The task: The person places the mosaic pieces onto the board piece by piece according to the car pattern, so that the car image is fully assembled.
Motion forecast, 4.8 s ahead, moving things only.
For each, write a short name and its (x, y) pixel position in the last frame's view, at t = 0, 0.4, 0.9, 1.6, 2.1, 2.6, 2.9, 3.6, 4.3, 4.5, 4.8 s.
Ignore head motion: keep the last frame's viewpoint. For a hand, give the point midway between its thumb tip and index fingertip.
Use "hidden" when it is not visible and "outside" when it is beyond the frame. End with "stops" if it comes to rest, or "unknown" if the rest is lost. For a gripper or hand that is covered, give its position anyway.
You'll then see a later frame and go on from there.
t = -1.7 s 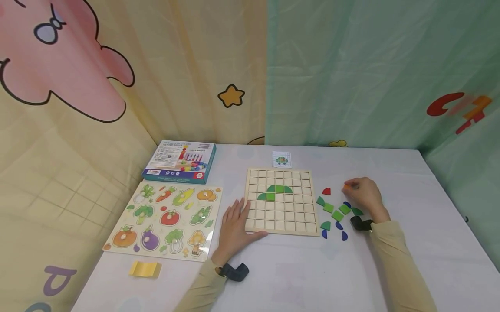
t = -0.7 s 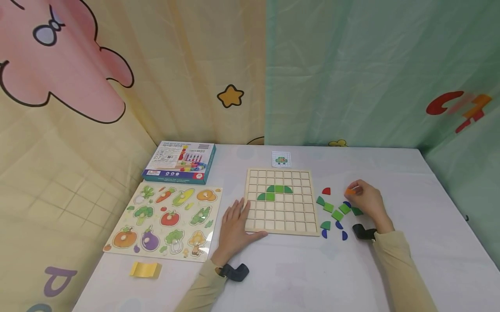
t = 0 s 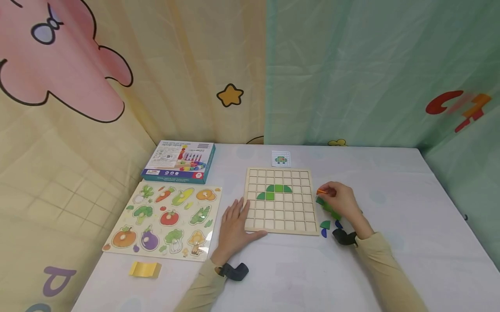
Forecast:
orange square tile: (322, 192) (297, 197) (280, 197) stops
right hand: (320, 194) (296, 198) (280, 197) (278, 195) (279, 195) (279, 196) (279, 197) (319, 187) (328, 192) (331, 194) (333, 196)

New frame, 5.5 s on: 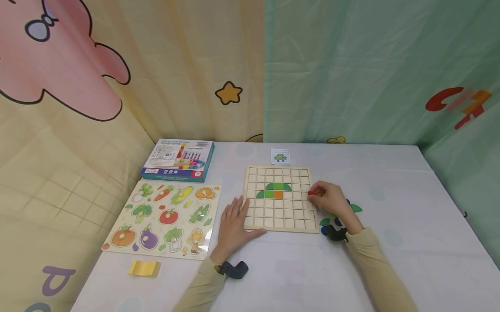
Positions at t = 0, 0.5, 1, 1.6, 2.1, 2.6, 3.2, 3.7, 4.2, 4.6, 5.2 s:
red quarter-circle tile: (312, 192) (293, 194) (287, 194) stops
dark green quarter-circle tile: (320, 198) (320, 198) (320, 198) (320, 198) (320, 198) (320, 198) (320, 198) (320, 198) (319, 196) (319, 195) (310, 190)
right hand: (309, 196) (291, 198) (287, 197) (287, 195) (288, 197) (306, 194) (343, 196) (329, 199) (317, 197) (318, 196) (311, 193)

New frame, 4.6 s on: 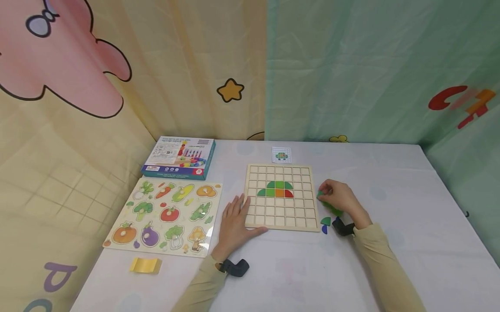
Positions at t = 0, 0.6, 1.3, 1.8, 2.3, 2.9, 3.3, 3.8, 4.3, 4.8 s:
dark green quarter-circle tile: (320, 194) (312, 189) (298, 193) stops
right hand: (319, 195) (312, 191) (298, 194) (298, 194) (299, 196) (313, 196) (343, 195) (356, 206) stops

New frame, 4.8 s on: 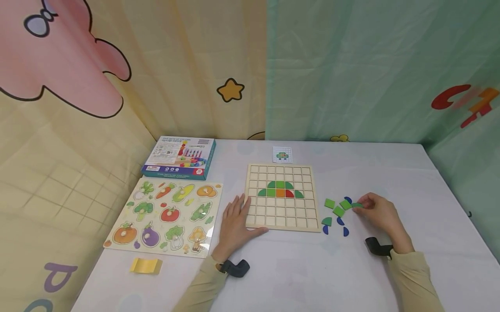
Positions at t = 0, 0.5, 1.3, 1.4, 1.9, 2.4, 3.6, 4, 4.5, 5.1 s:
dark green quarter-circle tile: (357, 205) (352, 200) (293, 193) (284, 196) (263, 200) stops
right hand: (358, 208) (351, 200) (291, 197) (283, 198) (262, 200) (260, 199) (282, 198) (317, 194) (331, 201) (330, 205)

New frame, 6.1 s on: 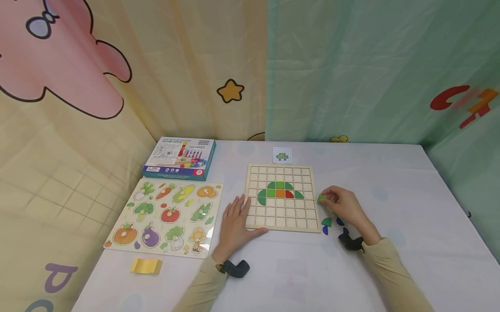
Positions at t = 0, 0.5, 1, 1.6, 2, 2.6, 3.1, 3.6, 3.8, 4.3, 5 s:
light green square tile: (323, 198) (292, 200) (273, 201) stops
right hand: (321, 200) (291, 201) (272, 201) (271, 201) (271, 201) (283, 203) (321, 202) (346, 208) (347, 209) (343, 208) (339, 207)

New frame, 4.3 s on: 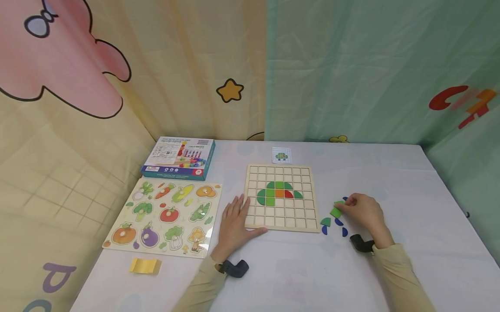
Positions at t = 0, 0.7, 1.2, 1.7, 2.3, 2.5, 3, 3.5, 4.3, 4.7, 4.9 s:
light green square tile: (339, 205) (336, 204) (336, 203) (334, 202) (301, 199) (286, 201) (279, 201) stops
right hand: (342, 208) (338, 207) (338, 207) (335, 202) (301, 201) (287, 202) (279, 202) (280, 201) (280, 200) (282, 203) (288, 203)

